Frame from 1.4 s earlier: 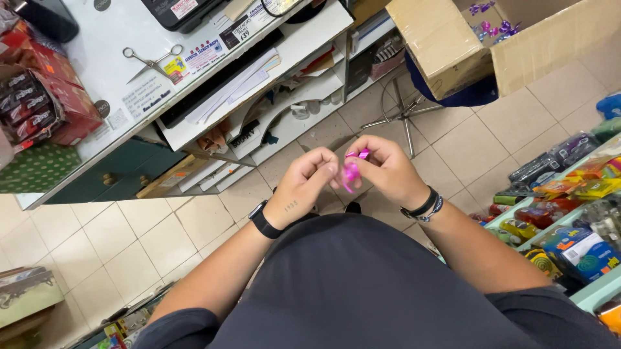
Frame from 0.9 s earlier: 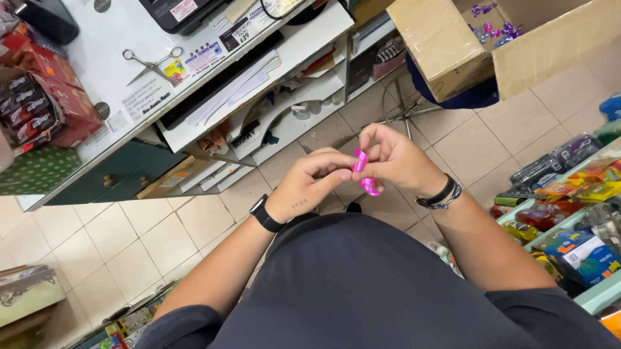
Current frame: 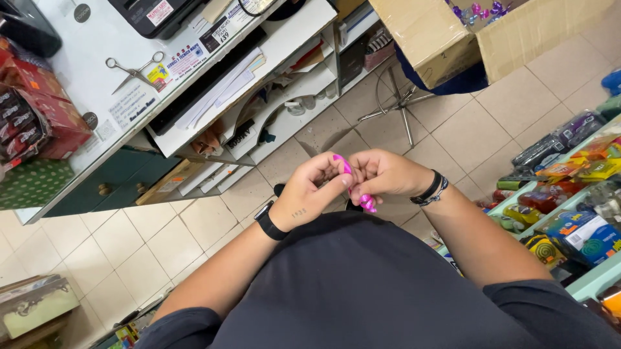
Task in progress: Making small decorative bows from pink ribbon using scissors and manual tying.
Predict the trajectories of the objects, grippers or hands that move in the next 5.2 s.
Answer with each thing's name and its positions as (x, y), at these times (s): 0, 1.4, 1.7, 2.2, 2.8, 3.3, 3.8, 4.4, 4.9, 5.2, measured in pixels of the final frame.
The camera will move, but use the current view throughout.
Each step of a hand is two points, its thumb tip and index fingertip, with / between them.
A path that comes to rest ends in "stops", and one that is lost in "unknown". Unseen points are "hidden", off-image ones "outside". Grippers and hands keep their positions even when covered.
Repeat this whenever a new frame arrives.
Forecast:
curled pink ribbon: (357, 187) (359, 179) (361, 176) (352, 167) (327, 161) (342, 176) (326, 160) (347, 54) outside (341, 172)
left hand: (353, 178)/(353, 178) (353, 168)/(350, 160) (353, 166)/(353, 159) (348, 164)/(350, 165) (306, 136)/(313, 139) (326, 155)/(331, 157) (310, 164)/(310, 168) (271, 109)/(276, 109) (250, 108)/(251, 115) (252, 100)/(254, 108)
right hand: (350, 195)/(350, 184) (356, 163)/(353, 163) (358, 162)/(357, 161) (356, 161)/(354, 165) (386, 178)/(378, 178) (350, 172)/(344, 161) (333, 139)/(328, 145) (347, 52)/(348, 56) outside outside

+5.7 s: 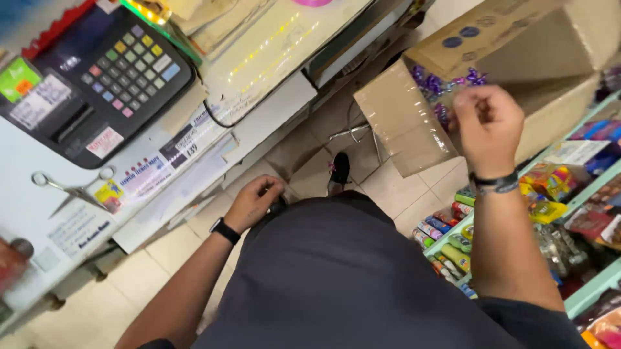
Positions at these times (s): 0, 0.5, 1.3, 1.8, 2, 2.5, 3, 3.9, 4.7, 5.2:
curled pink ribbon: (311, 187) (311, 187) (311, 187) (311, 187) (311, 187) (311, 187) (311, 187) (259, 245) (255, 306) (214, 253)
left hand: (282, 186)/(283, 185) (295, 235)/(292, 238) (291, 304)/(291, 309) (310, 314)/(312, 314) (316, 303)/(316, 302) (340, 276)/(331, 276) (317, 282)/(314, 282) (239, 287)/(246, 273) outside (184, 312)/(185, 296)
right hand: (460, 96)/(459, 97) (381, 122)/(377, 128) (374, 239)/(372, 241) (335, 264)/(335, 263) (332, 258)/(334, 256) (318, 220)/(321, 215) (298, 191)/(305, 190) (232, 275)/(235, 275) outside outside/(150, 346)

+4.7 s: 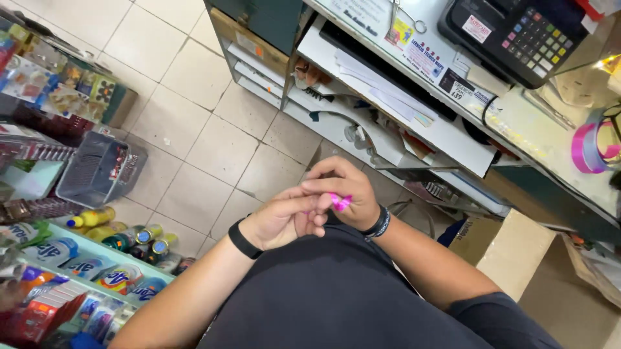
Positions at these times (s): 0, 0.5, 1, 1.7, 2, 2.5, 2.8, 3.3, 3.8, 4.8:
curled pink ribbon: (341, 202) (379, 144) (386, 96) (347, 39) (361, 23) outside outside (372, 12) (341, 0) (395, 31)
metal scissors: (399, 10) (399, 10) (399, 10) (399, 10) (401, 8) outside outside outside outside (449, 4)
left hand: (318, 198)/(328, 199) (383, 140)/(396, 137) (397, 78)/(402, 81) outside outside outside outside outside outside outside
right hand: (326, 202)/(302, 184) (425, 121)/(397, 123) (452, 50)/(427, 44) (396, 13)/(411, 1) (394, 11)/(405, 10) outside/(379, 9) outside/(386, 15) outside/(407, 4) outside (424, 4)/outside

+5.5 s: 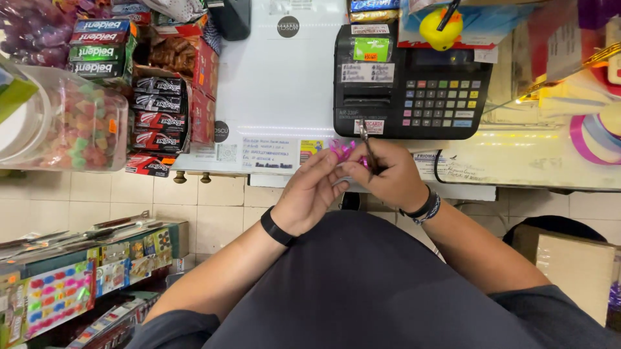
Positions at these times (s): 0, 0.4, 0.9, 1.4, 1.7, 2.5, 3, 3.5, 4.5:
curled pink ribbon: (345, 152) (342, 163) (330, 205) (363, 273) (400, 299) (523, 317) (551, 330) (570, 265) (577, 257)
metal scissors: (371, 155) (364, 176) (323, 260) outside outside outside outside outside outside
left hand: (332, 156)/(341, 154) (329, 181)/(339, 179) (293, 244)/(307, 237) outside/(346, 328) outside outside outside outside (604, 303)/(607, 301)
right hand: (345, 164)/(348, 164) (335, 188)/(334, 162) (308, 248)/(311, 242) (354, 322)/(352, 324) outside outside outside outside outside

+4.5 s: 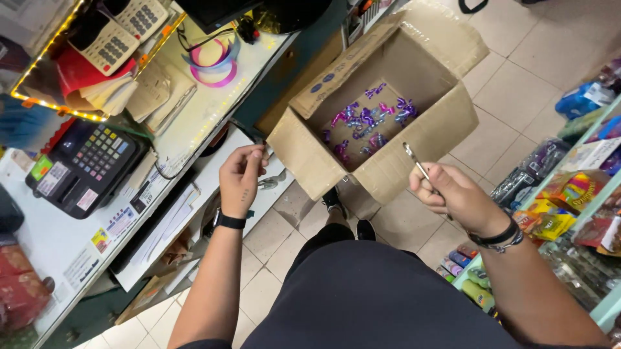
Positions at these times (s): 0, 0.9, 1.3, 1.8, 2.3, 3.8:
metal scissors: (427, 177) (368, 196) (353, 223) (251, 191) (166, 101) (158, 109)
pink ribbon strip: (213, 80) (213, 71) (189, 77) (151, 175) (123, 254) (134, 246)
left hand: (257, 152)/(263, 148) (214, 79)/(214, 84) (195, 92)/(197, 89) (149, 174)/(156, 173) (116, 244)/(128, 244) (123, 230)/(132, 228)
right hand: (432, 161)/(413, 187) (371, 185)/(364, 210) (355, 218)/(356, 239) (252, 197)/(251, 176) (170, 107)/(173, 94) (137, 227)/(134, 223)

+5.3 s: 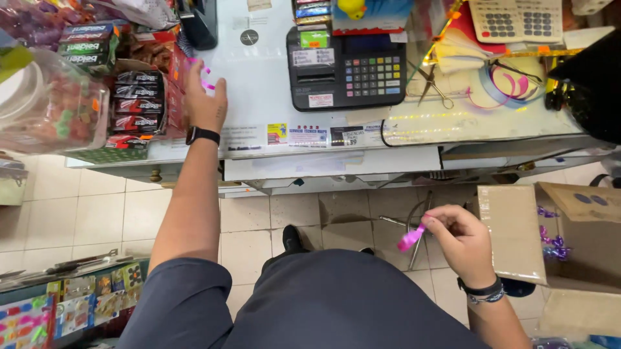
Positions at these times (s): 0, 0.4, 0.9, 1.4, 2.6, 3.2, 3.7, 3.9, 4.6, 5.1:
metal scissors: (430, 82) (430, 82) (430, 82) (428, 85) (431, 137) (358, 138) (322, 138) (297, 143) (230, 145) (219, 162)
pink ribbon strip: (412, 237) (320, 213) (290, 192) (304, 146) (366, 117) (357, 134) (308, 144) (287, 143) (168, 173) (170, 157)
thin pink ribbon strip: (203, 75) (226, 48) stops
left hand: (220, 80)/(201, 60) (243, 123)/(239, 104) (287, 185)/(291, 197) (293, 153)/(301, 158) (361, 111)/(355, 108) (354, 129)/(342, 127) (310, 141)/(316, 138) (281, 145)/(285, 139) (164, 172)/(169, 171) (170, 166)/(174, 159)
right hand: (428, 219)/(428, 218) (328, 194)/(327, 188) (302, 188)/(300, 184) (419, 92)/(422, 92) (418, 131)/(415, 132) (361, 127)/(360, 148) (324, 128)/(326, 152) (298, 136)/(299, 159) (222, 112)/(234, 156) (200, 162)/(211, 176)

